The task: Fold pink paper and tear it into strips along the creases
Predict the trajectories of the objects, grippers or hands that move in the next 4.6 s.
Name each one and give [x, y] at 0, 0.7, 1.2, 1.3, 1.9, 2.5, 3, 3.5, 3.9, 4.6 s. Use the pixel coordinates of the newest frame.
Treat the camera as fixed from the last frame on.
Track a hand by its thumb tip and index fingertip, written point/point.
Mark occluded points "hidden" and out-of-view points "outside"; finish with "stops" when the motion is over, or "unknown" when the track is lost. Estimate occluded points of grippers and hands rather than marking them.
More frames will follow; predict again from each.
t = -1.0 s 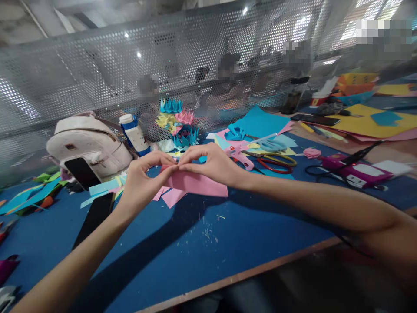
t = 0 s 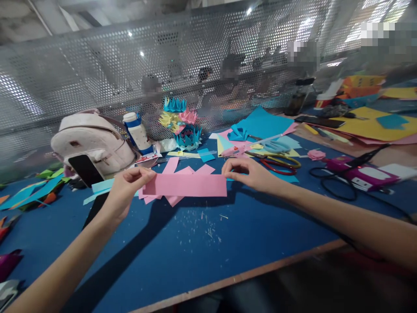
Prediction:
pink paper sheet: [185, 185] [184, 202] [184, 201] [186, 199] [201, 176] [201, 167] [216, 174] [192, 190] [193, 203] [183, 193]
left hand: [157, 174]/[154, 180] [200, 167]/[198, 167] [193, 172]/[190, 174] [191, 174]/[189, 177] [173, 196]/[171, 204] [192, 176]/[193, 162] [202, 172]/[203, 178] [194, 183]/[181, 192] [197, 189]/[190, 202] [183, 183]/[168, 194]
right hand: [223, 174]/[229, 178] [197, 164]/[200, 165] [194, 160]/[200, 162] [196, 157]/[202, 160] [217, 133]/[222, 137] [214, 131]/[220, 136] [215, 127]/[218, 132] [204, 162]/[203, 165] [197, 186]/[199, 189] [204, 182]/[206, 183]

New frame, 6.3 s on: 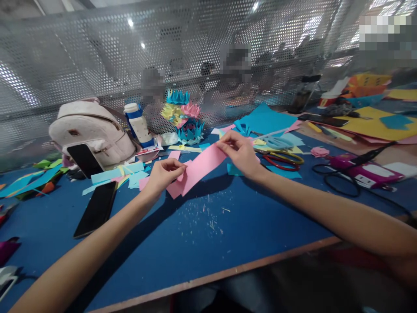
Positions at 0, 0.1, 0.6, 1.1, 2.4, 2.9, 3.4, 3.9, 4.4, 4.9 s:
pink paper sheet: [202, 166] [203, 153] [194, 177] [190, 180] [197, 180] [192, 174] [180, 157] [196, 181] [200, 182] [197, 186]
left hand: [187, 168]/[185, 171] [184, 166]/[182, 169] [193, 169]/[195, 174] [190, 171]/[192, 178] [195, 174]/[197, 176] [188, 165]/[187, 167] [154, 144]/[150, 145] [185, 164]/[186, 166] [183, 162]/[184, 165] [194, 179]/[195, 184]
right hand: [217, 143]/[221, 147] [223, 134]/[229, 140] [208, 156]/[209, 158] [206, 163]/[207, 164] [200, 174]/[200, 176] [206, 172]/[208, 174] [206, 162]/[205, 163] [202, 168]/[201, 173] [199, 176]/[200, 177] [202, 180]/[200, 182]

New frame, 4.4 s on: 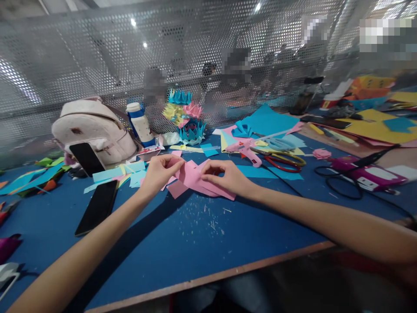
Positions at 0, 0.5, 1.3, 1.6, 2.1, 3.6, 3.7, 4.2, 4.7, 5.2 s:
pink paper sheet: [202, 183] [199, 186] [179, 162] [184, 173] [188, 190] [202, 166] [194, 173] [199, 227] [214, 227] [216, 236]
left hand: [185, 162]/[186, 165] [196, 179]/[196, 184] [167, 157]/[166, 161] [179, 165]/[179, 168] [196, 177]/[195, 180] [181, 150]/[189, 159] [180, 151]/[184, 160] [200, 175]/[201, 178] [207, 187]/[202, 182] [209, 193]/[202, 185]
right hand: [201, 176]/[202, 177] [204, 180]/[202, 182] [209, 165]/[210, 167] [207, 163]/[205, 156] [200, 175]/[204, 178] [216, 166]/[218, 168] [210, 184]/[210, 185] [208, 165]/[202, 163] [203, 180]/[208, 183] [203, 182]/[209, 187]

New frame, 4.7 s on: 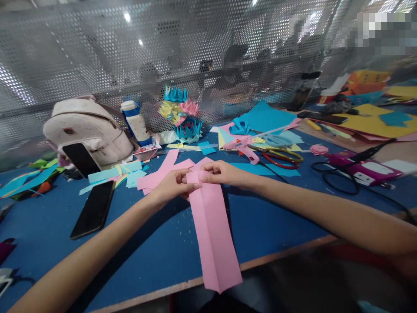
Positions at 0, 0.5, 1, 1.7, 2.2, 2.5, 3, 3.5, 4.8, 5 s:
pink paper sheet: [211, 226] [213, 235] [217, 239] [215, 236] [213, 235] [209, 236] [209, 233] [206, 220] [204, 201] [204, 199]
left hand: [204, 185]/[199, 181] [206, 191]/[199, 183] [204, 182]/[197, 188] [202, 181]/[194, 185] [202, 183]/[194, 185] [200, 187]/[188, 189] [199, 187]/[188, 188] [198, 188]/[186, 187] [196, 184]/[184, 186] [196, 184]/[187, 184]

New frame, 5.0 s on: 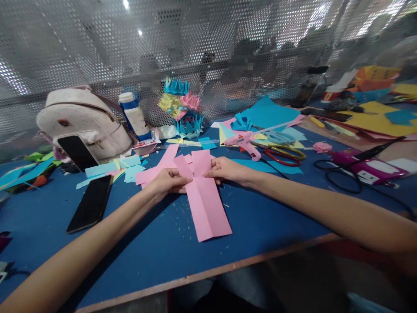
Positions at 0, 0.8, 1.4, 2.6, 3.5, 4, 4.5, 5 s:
pink paper sheet: [204, 196] [201, 182] [199, 176] [197, 177] [209, 223] [209, 211] [214, 235] [211, 238]
left hand: [196, 180]/[187, 180] [197, 182]/[189, 180] [195, 178]/[190, 178] [196, 178]/[192, 176] [198, 203]/[192, 195] [198, 179]/[193, 179] [200, 183]/[196, 186] [198, 184]/[196, 189]
right hand: [201, 179]/[206, 175] [200, 176]/[201, 175] [199, 174]/[197, 174] [199, 179]/[197, 174] [202, 171]/[204, 188] [198, 181]/[205, 183] [198, 180]/[201, 184] [199, 184]/[201, 184]

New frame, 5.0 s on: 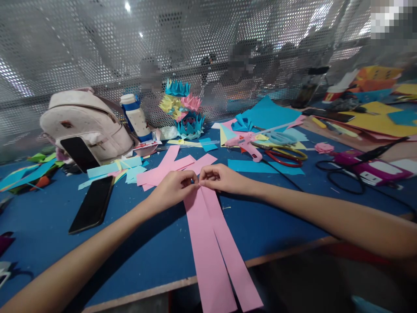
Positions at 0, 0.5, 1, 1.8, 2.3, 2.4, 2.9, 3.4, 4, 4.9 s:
pink paper sheet: [212, 239] [209, 232] [210, 231] [207, 211] [202, 205] [200, 202] [200, 202] [201, 195] [200, 190] [198, 195]
left hand: [199, 185]/[197, 190] [201, 181]/[195, 184] [200, 182]/[191, 186] [198, 182]/[185, 183] [198, 183]/[183, 186] [199, 182]/[181, 186] [199, 183]/[181, 186] [199, 179]/[181, 185] [200, 178]/[183, 184] [193, 174]/[185, 180]
right hand: [200, 185]/[203, 185] [198, 182]/[202, 183] [198, 179]/[208, 181] [199, 181]/[211, 177] [199, 179]/[203, 175] [199, 183]/[204, 177] [199, 181]/[205, 178] [199, 181]/[202, 177] [199, 181]/[199, 177] [141, 156]/[152, 155]

